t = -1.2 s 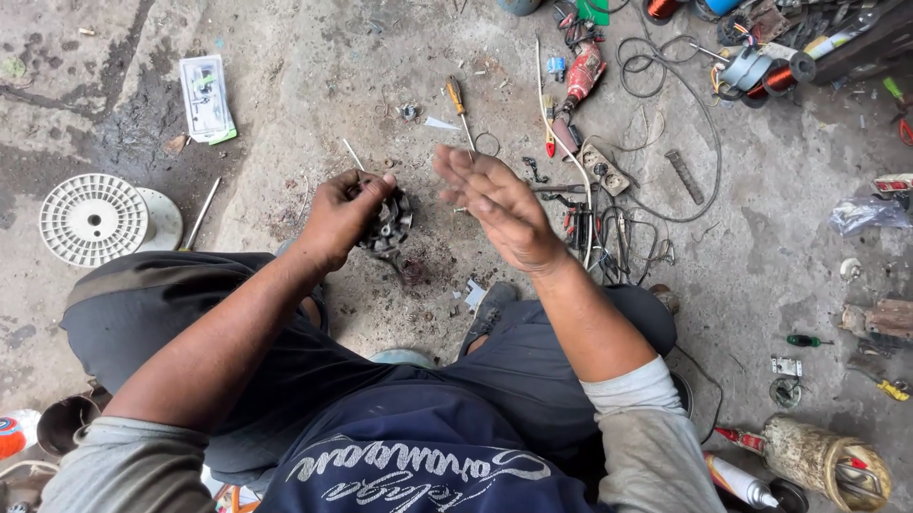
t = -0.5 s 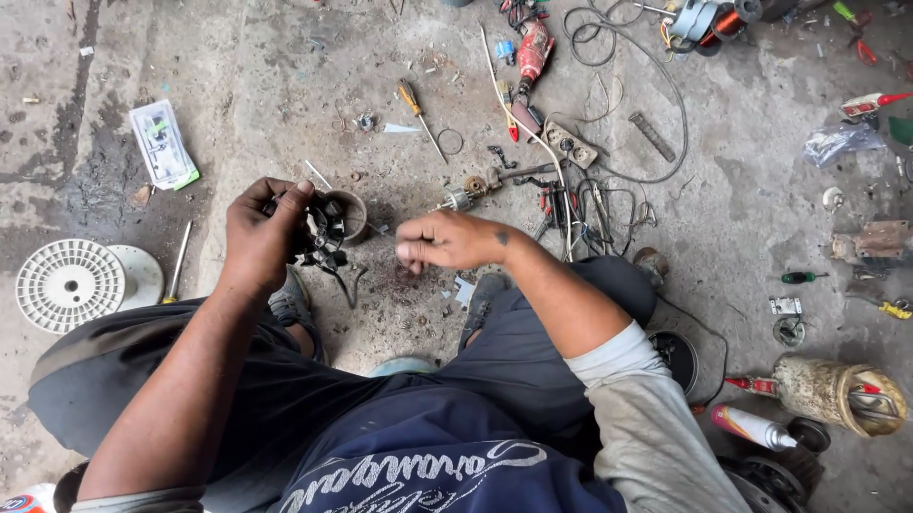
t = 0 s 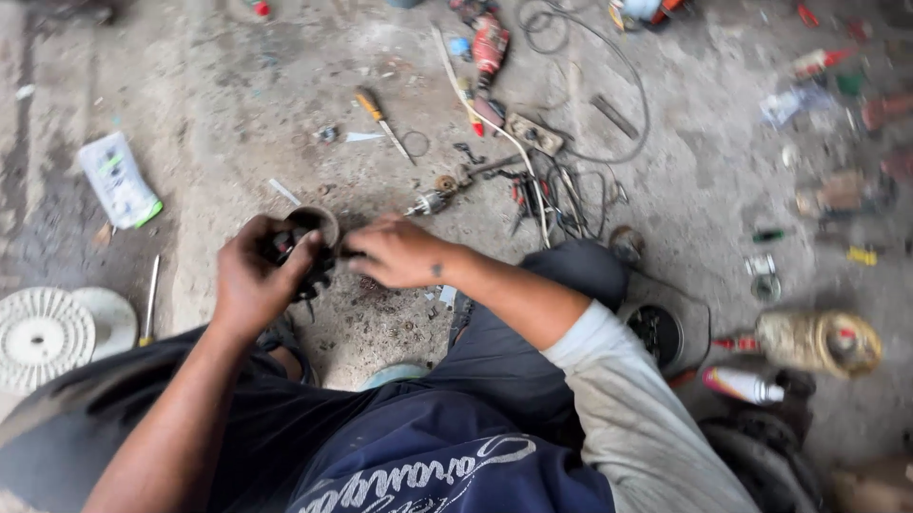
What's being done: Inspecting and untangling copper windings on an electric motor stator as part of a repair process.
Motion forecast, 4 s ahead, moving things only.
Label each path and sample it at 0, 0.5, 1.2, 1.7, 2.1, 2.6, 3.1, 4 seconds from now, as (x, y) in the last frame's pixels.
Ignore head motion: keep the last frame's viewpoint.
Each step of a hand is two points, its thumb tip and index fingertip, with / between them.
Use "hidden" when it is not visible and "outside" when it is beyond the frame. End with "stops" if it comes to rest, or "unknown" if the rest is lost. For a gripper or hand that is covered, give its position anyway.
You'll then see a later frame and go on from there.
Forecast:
black motor stator with wires: (301, 259) (288, 249) (255, 291) (277, 303) (274, 326) (150, 309) (178, 276) (221, 254)
left hand: (318, 242)/(300, 239) (261, 238)/(267, 220) (256, 259)/(241, 261) (274, 271)/(267, 267) (284, 303)/(286, 286) (136, 321)/(125, 267) (133, 246)/(168, 217) (180, 212)/(198, 198)
right hand: (351, 262)/(348, 254) (361, 238)/(379, 245) (356, 271)/(329, 282) (331, 300)/(338, 292) (357, 272)/(362, 275) (465, 112)/(460, 88) (562, 133)/(542, 88) (647, 53)/(663, 2)

